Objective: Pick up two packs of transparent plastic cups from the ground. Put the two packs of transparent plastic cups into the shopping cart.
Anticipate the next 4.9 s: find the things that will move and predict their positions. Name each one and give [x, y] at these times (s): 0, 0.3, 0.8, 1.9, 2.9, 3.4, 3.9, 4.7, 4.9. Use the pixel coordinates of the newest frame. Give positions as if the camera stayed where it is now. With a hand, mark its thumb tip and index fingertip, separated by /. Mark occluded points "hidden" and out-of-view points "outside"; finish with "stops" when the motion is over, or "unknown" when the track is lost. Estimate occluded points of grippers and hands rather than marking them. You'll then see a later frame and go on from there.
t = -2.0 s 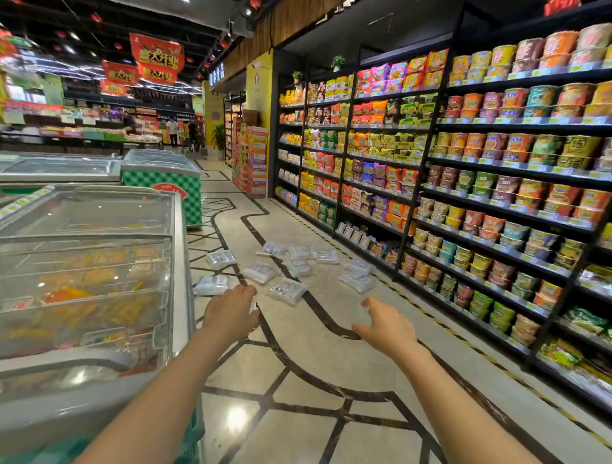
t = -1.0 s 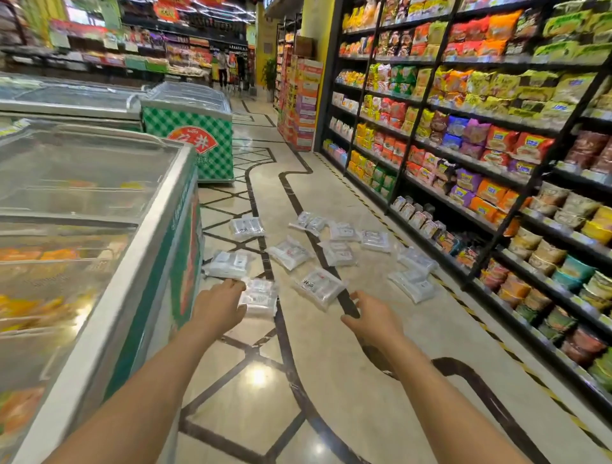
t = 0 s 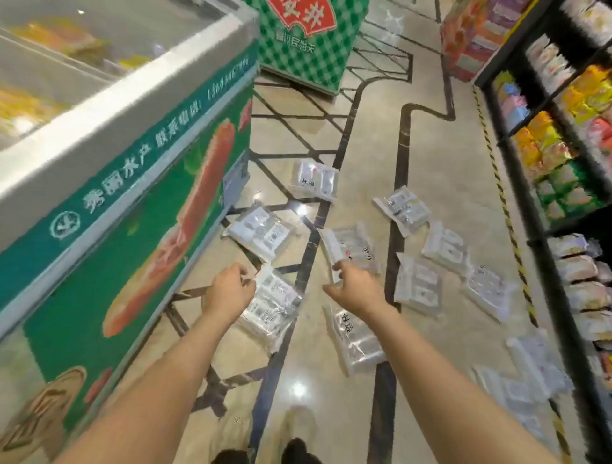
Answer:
pack of transparent plastic cups: [269, 306] [269, 306] [269, 308] [331, 182] hidden hidden hidden hidden hidden
left hand: [253, 280]/[246, 273] [253, 291]/[242, 291] [250, 315]/[232, 327] [301, 174]/[263, 160] unknown
right hand: [325, 281]/[335, 265] [300, 271]/[306, 260] [279, 284]/[287, 272] [363, 169]/[369, 167] unknown

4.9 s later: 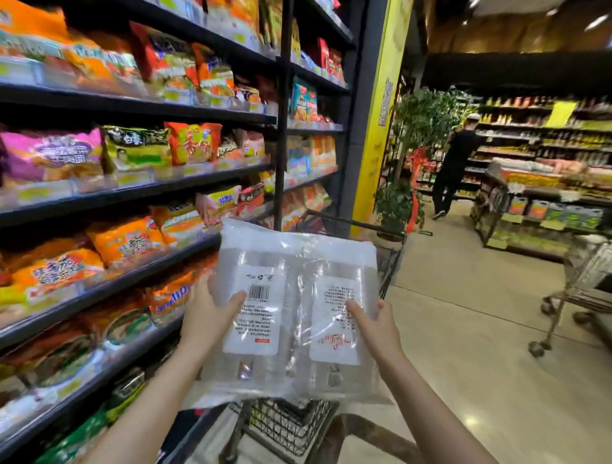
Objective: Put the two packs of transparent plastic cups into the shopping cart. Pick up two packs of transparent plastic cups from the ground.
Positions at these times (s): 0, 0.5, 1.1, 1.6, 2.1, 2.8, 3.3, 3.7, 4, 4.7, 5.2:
pack of transparent plastic cups: [293, 316] [300, 279] [307, 323] [306, 341] [303, 331] [303, 331] hidden hidden hidden hidden hidden
left hand: [244, 291]/[215, 267] [278, 267]/[272, 261] [291, 312]/[282, 308] [288, 329]/[284, 322] [287, 277]/[285, 272] [185, 316]/[169, 301] unknown
right hand: [346, 299]/[363, 298] [330, 285]/[344, 289] [325, 327]/[334, 342] [321, 347]/[330, 360] [317, 283]/[331, 273] [274, 257]/[269, 236] unknown

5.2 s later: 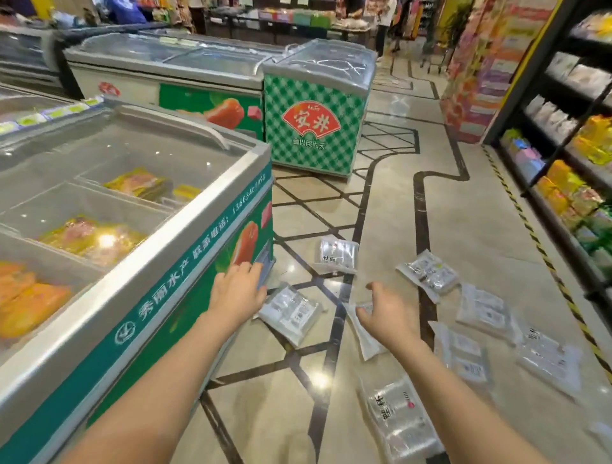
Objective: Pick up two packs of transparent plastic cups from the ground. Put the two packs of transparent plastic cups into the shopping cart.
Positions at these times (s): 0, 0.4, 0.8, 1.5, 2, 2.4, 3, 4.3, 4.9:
pack of transparent plastic cups: [290, 313] [290, 313] [290, 313] [290, 312] [309, 270] [357, 196] [497, 147] hidden hidden
left hand: [266, 279]/[261, 262] [281, 247]/[277, 242] [285, 271]/[283, 266] [284, 297]/[275, 289] [301, 255]/[291, 244] [345, 178]/[338, 159] [483, 109]/[494, 87] unknown
right hand: [356, 304]/[366, 286] [332, 258]/[339, 252] [313, 282]/[323, 280] [304, 312]/[313, 319] [327, 270]/[339, 275] [393, 194]/[406, 200] [590, 150]/outside unknown

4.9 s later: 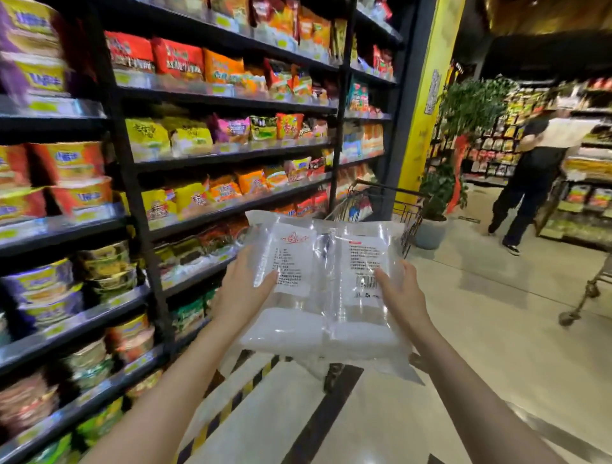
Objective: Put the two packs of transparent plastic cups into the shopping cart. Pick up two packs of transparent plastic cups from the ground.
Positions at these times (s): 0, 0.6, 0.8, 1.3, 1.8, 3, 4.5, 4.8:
pack of transparent plastic cups: [325, 290] [323, 213] [331, 210] [352, 236] [352, 261] [344, 227] hidden hidden
left hand: [278, 267]/[255, 236] [302, 202]/[292, 188] [314, 197]/[304, 188] [340, 223]/[335, 219] [344, 244]/[338, 245] [324, 216]/[321, 213] unknown
right hand: [376, 268]/[390, 259] [349, 204]/[362, 203] [350, 199]/[364, 203] [369, 227]/[381, 233] [366, 250]/[377, 258] [354, 213]/[359, 208] unknown

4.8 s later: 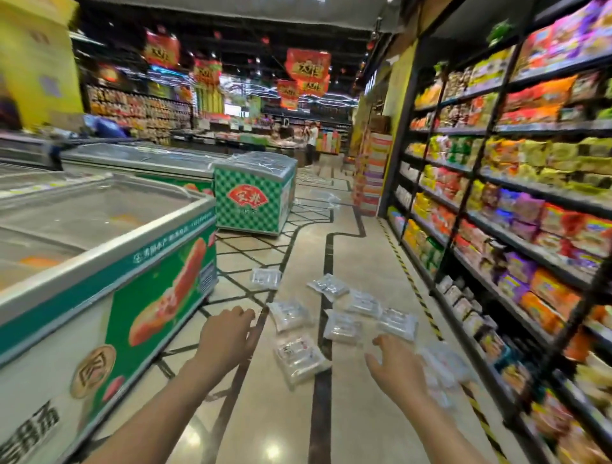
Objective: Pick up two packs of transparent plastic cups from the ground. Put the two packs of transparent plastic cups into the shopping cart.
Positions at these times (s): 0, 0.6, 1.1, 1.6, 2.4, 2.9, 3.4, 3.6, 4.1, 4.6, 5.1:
pack of transparent plastic cups: [265, 278] [265, 278] [265, 278] [265, 278] [265, 278] [265, 278] [266, 269] [269, 253] [276, 191] [275, 150] [292, 155]
left hand: [261, 324]/[251, 323] [246, 236]/[243, 232] [239, 212]/[236, 211] [249, 203]/[248, 203] [257, 246]/[254, 246] [257, 272]/[251, 271] [260, 263]/[254, 264] [263, 247]/[257, 248] [270, 186]/[264, 184] [270, 146]/[265, 143] [289, 146]/[290, 142]
right hand: [366, 349]/[373, 334] [301, 246]/[307, 243] [280, 219]/[284, 218] [278, 210]/[280, 211] [275, 250]/[279, 251] [275, 275]/[282, 279] [277, 267]/[282, 271] [280, 252]/[286, 255] [290, 192]/[294, 195] [293, 149]/[301, 152] [307, 151]/[318, 158]

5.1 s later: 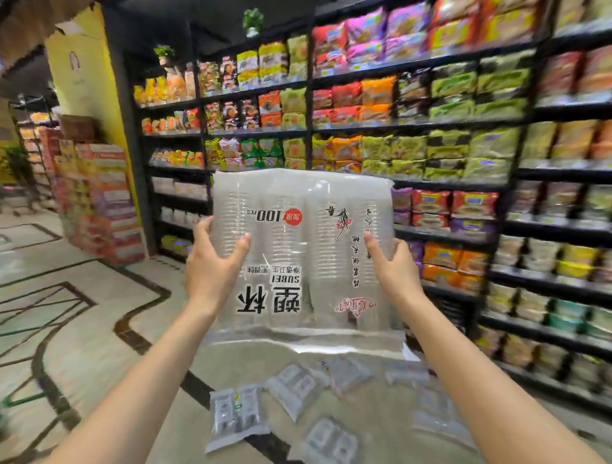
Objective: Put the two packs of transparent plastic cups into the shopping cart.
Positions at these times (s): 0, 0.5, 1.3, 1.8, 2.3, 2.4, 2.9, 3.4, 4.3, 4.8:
pack of transparent plastic cups: [303, 260] outside outside outside outside outside outside outside outside outside
left hand: [248, 232]/[215, 216] outside outside outside outside outside outside outside outside outside
right hand: [366, 232]/[381, 237] outside outside unknown

